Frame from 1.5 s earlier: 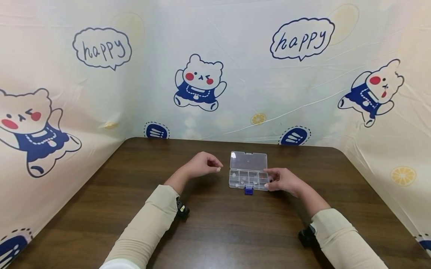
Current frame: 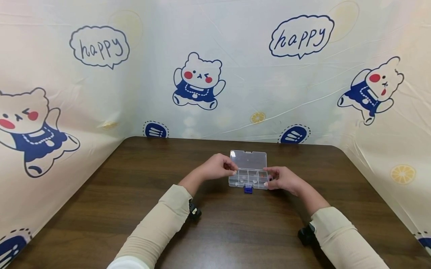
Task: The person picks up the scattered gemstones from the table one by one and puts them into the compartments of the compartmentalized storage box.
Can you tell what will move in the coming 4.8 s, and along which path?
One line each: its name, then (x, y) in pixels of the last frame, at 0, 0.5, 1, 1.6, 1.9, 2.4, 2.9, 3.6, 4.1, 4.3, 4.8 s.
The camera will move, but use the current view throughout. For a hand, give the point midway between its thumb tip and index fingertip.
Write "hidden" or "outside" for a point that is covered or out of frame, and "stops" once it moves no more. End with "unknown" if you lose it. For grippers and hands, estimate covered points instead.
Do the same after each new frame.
small clear gemstone: (237, 171) (243, 172) (248, 173) (256, 173) (259, 173) (262, 174) (264, 177) hidden hidden hidden (262, 180)
left hand: (230, 173) (237, 173) (242, 174) (250, 174) (252, 175) (255, 176) (257, 178) (253, 176) (246, 175) (244, 174) (233, 173)

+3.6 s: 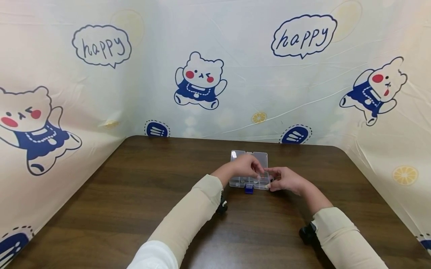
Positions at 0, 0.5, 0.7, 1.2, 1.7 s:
left hand: (254, 176) (247, 174) (244, 174) (234, 173) (225, 172)

